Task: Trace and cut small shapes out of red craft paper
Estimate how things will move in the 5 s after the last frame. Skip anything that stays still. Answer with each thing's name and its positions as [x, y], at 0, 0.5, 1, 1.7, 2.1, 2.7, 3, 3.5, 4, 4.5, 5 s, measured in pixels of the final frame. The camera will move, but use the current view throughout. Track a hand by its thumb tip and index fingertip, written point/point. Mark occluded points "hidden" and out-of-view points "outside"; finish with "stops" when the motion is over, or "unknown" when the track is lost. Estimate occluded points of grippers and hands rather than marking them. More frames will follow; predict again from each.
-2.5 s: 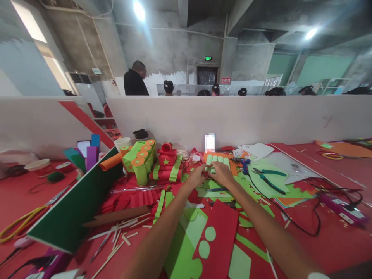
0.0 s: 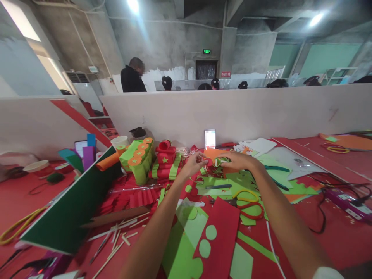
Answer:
red paper sheet with round holes: [218, 235] [218, 235] [218, 235] [219, 243] [218, 242] [200, 228] [194, 218] stops
yellow-handled scissors: [243, 204] [243, 204] [243, 204] [243, 204] [243, 204] [243, 204] [243, 204] [243, 204] [243, 204] [243, 204] [251, 203]
left hand: [209, 161]/[206, 160] [208, 160]/[207, 158] [201, 159]/[204, 155] [207, 212]/[205, 211] [208, 210]/[204, 211] [193, 178]/[190, 178] [200, 196]/[196, 197] [204, 204]/[200, 198] [201, 206]/[200, 199] [201, 207]/[201, 199] [197, 210]/[196, 205]
right hand: [222, 165]/[216, 160] [221, 165]/[216, 161] [221, 164]/[215, 159] [218, 219]/[211, 208] [221, 219]/[214, 210] [210, 204]/[210, 202] [205, 202]/[205, 199] [203, 205]/[203, 199] [207, 203]/[204, 198] [206, 203]/[204, 198] [223, 210]/[217, 199]

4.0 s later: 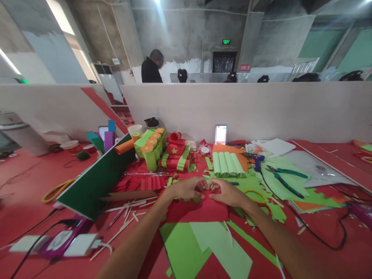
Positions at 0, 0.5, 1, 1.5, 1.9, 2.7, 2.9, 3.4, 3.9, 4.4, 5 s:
red paper sheet with round holes: [198, 208] [198, 207] [196, 207] [197, 207] [203, 207] [208, 196] [208, 194] stops
gray pen: [232, 184] [232, 184] [232, 184] [232, 184] [232, 184] [232, 184] [232, 184] [232, 184] [232, 184] [216, 154] hidden
yellow-handled scissors: [253, 199] [253, 199] [258, 203] [270, 202] [274, 207] stops
left hand: [205, 199]/[205, 192] [205, 200]/[206, 192] [201, 202]/[201, 197] [203, 199]/[201, 195] [208, 195]/[211, 190] [206, 196]/[212, 190] [205, 199]/[209, 197] [208, 196]/[212, 193] [209, 202]/[214, 197] [208, 201]/[214, 197] [212, 200]/[218, 194]
right hand: [211, 197]/[209, 191] [210, 197]/[209, 192] [227, 206]/[222, 195] [247, 195]/[243, 192] [215, 195]/[213, 191] [216, 182]/[215, 185] [218, 182]/[216, 186] [220, 199]/[219, 198] [223, 183]/[216, 179] [224, 181]/[218, 179] [226, 186]/[219, 178]

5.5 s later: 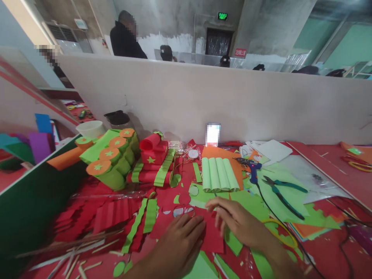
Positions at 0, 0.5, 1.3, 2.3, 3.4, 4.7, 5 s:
gray pen: hidden [224, 210] [220, 236] [244, 218] [225, 209] [224, 212] [223, 215]
left hand: [201, 240]/[210, 228] [199, 243]/[206, 218] [203, 246]/[205, 228] [207, 253]/[208, 229] [206, 249]/[209, 226] [204, 245]/[209, 227] [204, 243]/[210, 226]
right hand: [218, 208]/[206, 206] [232, 210]/[228, 212] [218, 231]/[212, 228] [233, 216]/[237, 212] [213, 209]/[214, 213] [214, 215]/[217, 220] [214, 218]/[216, 221]

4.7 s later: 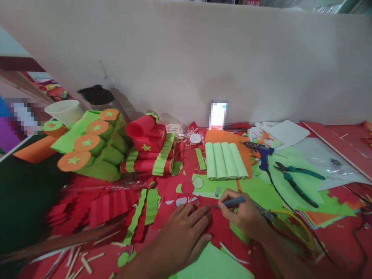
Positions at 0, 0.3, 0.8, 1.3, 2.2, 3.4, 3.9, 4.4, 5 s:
gray pen: [231, 202] [230, 205] [230, 206] [230, 207] [228, 208] [225, 212] [225, 211] [224, 212] [236, 205]
left hand: [210, 238]/[215, 218] [210, 236]/[216, 217] [210, 236]/[215, 218] [206, 228]/[214, 215] [204, 224]/[214, 212] [204, 220]/[215, 213] [205, 218]/[210, 207] stops
right hand: [220, 206]/[224, 211] [220, 209]/[223, 212] [220, 210]/[222, 214] [220, 211]/[222, 215] [218, 213]/[219, 216] [216, 220]/[216, 215] [218, 218]/[215, 216] [216, 218]/[213, 215] [225, 209]/[223, 210]

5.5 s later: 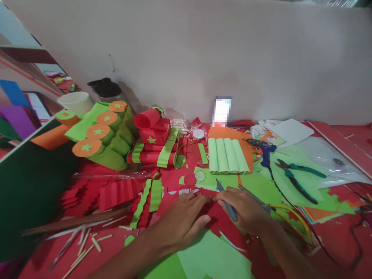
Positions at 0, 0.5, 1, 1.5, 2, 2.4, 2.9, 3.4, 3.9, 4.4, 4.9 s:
gray pen: [228, 204] [226, 202] [223, 191] [219, 194] [220, 192] [219, 193] [220, 192] [223, 189] [226, 188] stops
left hand: [212, 219]/[213, 207] [221, 249]/[216, 221] [224, 252]/[216, 226] [222, 252]/[213, 228] [221, 247]/[213, 228] [220, 241]/[213, 225] [218, 237]/[211, 224] [218, 237]/[212, 225] [217, 234]/[212, 222] stops
right hand: [220, 203]/[217, 207] [219, 201]/[216, 207] [214, 194]/[212, 193] [213, 199]/[209, 199] [212, 196]/[210, 196] [212, 196]/[210, 196] [212, 196]/[211, 196] [213, 191]/[213, 193] [215, 190]/[216, 193] [216, 192]/[218, 195] [218, 193]/[221, 196]

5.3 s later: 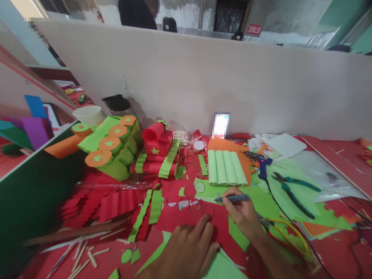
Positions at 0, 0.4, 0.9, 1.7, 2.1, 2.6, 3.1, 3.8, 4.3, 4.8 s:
red paper sheet with round holes: [196, 217] [196, 217] [205, 233] [203, 222] [203, 217] [203, 220] [204, 219] [204, 216] stops
gray pen: [232, 198] [226, 208] [233, 220] [231, 207] [225, 208] [222, 210] [226, 208] [228, 203] [219, 208] hidden
left hand: [214, 245]/[211, 233] [209, 235]/[210, 228] [217, 235]/[210, 224] [200, 214]/[199, 211] [201, 212]/[199, 209] [202, 214]/[201, 210] [208, 224]/[206, 199] [201, 226]/[206, 204] [204, 224]/[207, 205] [196, 202]/[201, 198]
right hand: [223, 199]/[223, 202] [225, 211]/[212, 209] [223, 213]/[220, 215] [222, 209]/[217, 206] [220, 209]/[218, 207] [219, 213]/[214, 207] [226, 205]/[220, 203] [222, 210]/[220, 196] [214, 216]/[209, 199] [221, 207]/[212, 194]

